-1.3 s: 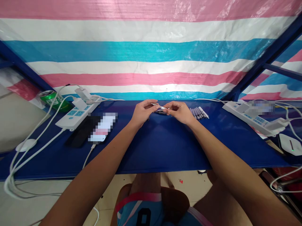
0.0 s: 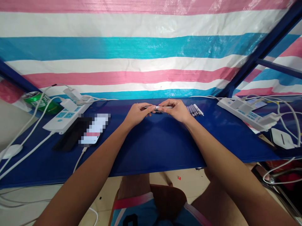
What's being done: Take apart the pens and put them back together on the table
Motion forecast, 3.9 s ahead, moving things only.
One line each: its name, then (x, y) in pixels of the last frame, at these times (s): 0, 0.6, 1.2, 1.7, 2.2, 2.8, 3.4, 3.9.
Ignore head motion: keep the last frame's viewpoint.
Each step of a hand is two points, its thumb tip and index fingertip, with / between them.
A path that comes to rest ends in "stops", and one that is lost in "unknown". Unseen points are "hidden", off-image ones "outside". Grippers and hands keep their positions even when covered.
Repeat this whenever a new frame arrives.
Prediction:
pen tip section with refill: hidden hidden hidden hidden (130, 110) (131, 110) (139, 100) (153, 107)
white pen barrel: (199, 110) (199, 110) (199, 110) (199, 110) (196, 104) (193, 99) (188, 96) (166, 100)
left hand: (156, 108)/(156, 108) (153, 106)/(154, 106) (145, 114)/(150, 114) (144, 112)/(147, 115) (131, 112)/(126, 109) (132, 115)/(125, 109) (141, 105)/(141, 103) (153, 110)/(156, 109)
right hand: (159, 110)/(160, 108) (160, 111)/(160, 109) (168, 109)/(163, 105) (165, 111)/(163, 108) unknown

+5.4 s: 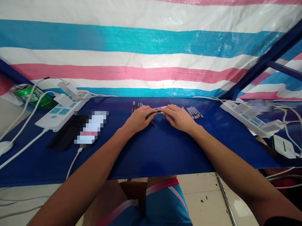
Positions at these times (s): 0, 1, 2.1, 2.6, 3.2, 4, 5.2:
pen tip section with refill: (153, 112) (154, 109) (154, 109) (154, 109) (154, 109) (153, 109) (159, 107)
white pen barrel: (163, 109) (164, 108) (163, 108) (164, 108) (164, 107) (164, 108) (169, 105)
left hand: (155, 114)/(159, 114) (156, 114)/(162, 109) (157, 111)/(157, 110) (158, 114)/(158, 107) (158, 114)/(159, 107) (153, 114)/(154, 109) (158, 119)/(161, 115)
right hand: (165, 116)/(158, 111) (165, 116)/(161, 113) (164, 110)/(163, 113) (164, 110)/(163, 114) (164, 110)/(163, 115) (166, 114)/(163, 111) (174, 111)/(173, 110)

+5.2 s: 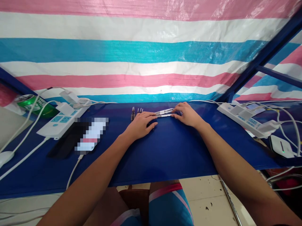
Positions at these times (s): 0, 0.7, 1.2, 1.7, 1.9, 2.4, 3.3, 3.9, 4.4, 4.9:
black pen tip section with refill: (151, 127) (151, 127) (151, 127) (151, 127) (151, 127) (151, 127) (151, 126) (150, 126) (155, 125) (159, 127)
clear pen barrel: hidden hidden hidden hidden hidden hidden hidden (182, 116) (180, 114) (177, 121)
left hand: (157, 124)/(160, 120) (157, 123)/(159, 119) (157, 123)/(159, 117) (157, 122)/(159, 117) (155, 119)/(156, 114) (154, 118)/(154, 113) (158, 122)/(154, 112) (155, 127)/(153, 126) (157, 133)/(157, 130) (156, 129)/(158, 127)
right hand: (172, 116)/(171, 114) (170, 115)/(168, 108) (168, 116)/(167, 108) (169, 115)/(168, 113) (169, 114)/(167, 113) (170, 113)/(169, 104) (167, 119)/(170, 102) (184, 106)/(185, 107) (179, 115)/(180, 112) (177, 123)/(174, 123)

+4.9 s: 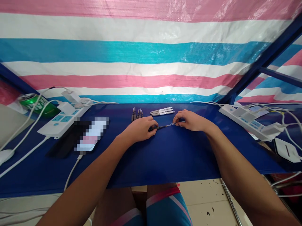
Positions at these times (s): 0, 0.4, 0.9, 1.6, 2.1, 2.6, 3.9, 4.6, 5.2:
black pen tip section with refill: (160, 127) (160, 128) (155, 118) stops
clear pen barrel: (178, 122) (175, 125) (167, 117) stops
black pen tip section with refill: (142, 114) (142, 114) hidden hidden hidden hidden (143, 117) (151, 112) (162, 129)
clear pen barrel: hidden hidden hidden hidden hidden hidden (189, 117) (181, 115) (178, 122)
left hand: (157, 129)/(158, 128) (157, 129)/(161, 128) (156, 120)/(160, 117) (160, 118)/(160, 115) (161, 120)/(160, 114) (158, 120)/(158, 114) (148, 121)/(146, 120) (150, 118)/(147, 115) (157, 132)/(159, 131)
right hand: (178, 124)/(174, 124) (173, 127)/(170, 128) (167, 120)/(167, 119) (167, 115)/(167, 117) (166, 115)/(167, 118) (167, 119)/(167, 119) (185, 110)/(186, 110) (181, 115)/(182, 115) (175, 124)/(175, 125)

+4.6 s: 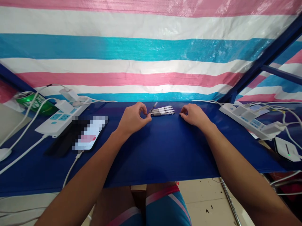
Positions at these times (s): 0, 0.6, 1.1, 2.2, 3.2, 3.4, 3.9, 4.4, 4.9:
black pen tip section with refill: (151, 110) (162, 127) (160, 129) (154, 118) (155, 118) (155, 118) stops
clear pen barrel: (181, 114) (178, 120) (176, 124) (167, 117) (167, 117) (168, 118) (167, 117) (167, 115) (169, 115)
left hand: (149, 117)/(147, 114) (157, 131)/(159, 130) (157, 131)/(159, 131) (157, 120)/(161, 117) (157, 120)/(160, 116) (158, 120)/(160, 117) (148, 113)/(149, 111) (141, 117)/(137, 116) (144, 117)/(139, 118)
right hand: (181, 114)/(182, 114) (175, 123)/(175, 124) (172, 127)/(172, 127) (165, 119)/(166, 120) (167, 121)/(167, 122) (167, 122)/(168, 123) (169, 119)/(167, 117) (172, 113)/(172, 112) (184, 112)/(190, 114)

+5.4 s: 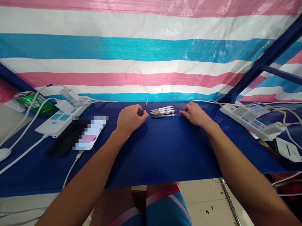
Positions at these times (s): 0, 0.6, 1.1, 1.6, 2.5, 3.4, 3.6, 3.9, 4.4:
black pen tip section with refill: (143, 109) (157, 126) (155, 125) (156, 120) stops
clear pen barrel: (184, 112) (177, 123) (169, 123) (167, 120) (168, 119) stops
black pen tip section with refill: hidden (139, 112) (139, 112) (139, 112) (139, 112) (139, 112) (140, 112) (145, 106) (154, 113)
left hand: (145, 113)/(142, 115) (157, 128)/(158, 128) (160, 126)/(161, 126) (160, 123)/(162, 120) (158, 121)/(161, 119) (141, 115)/(136, 113) (140, 115)/(136, 116) (145, 109)/(143, 111) (155, 115)/(158, 116)
right hand: (181, 112)/(183, 114) (174, 127)/(173, 125) (167, 126)/(165, 124) (165, 122)/(165, 121) (168, 122)/(167, 121) (169, 120)/(168, 119) (172, 115)/(172, 114) (188, 110)/(193, 112) (188, 114)/(190, 115)

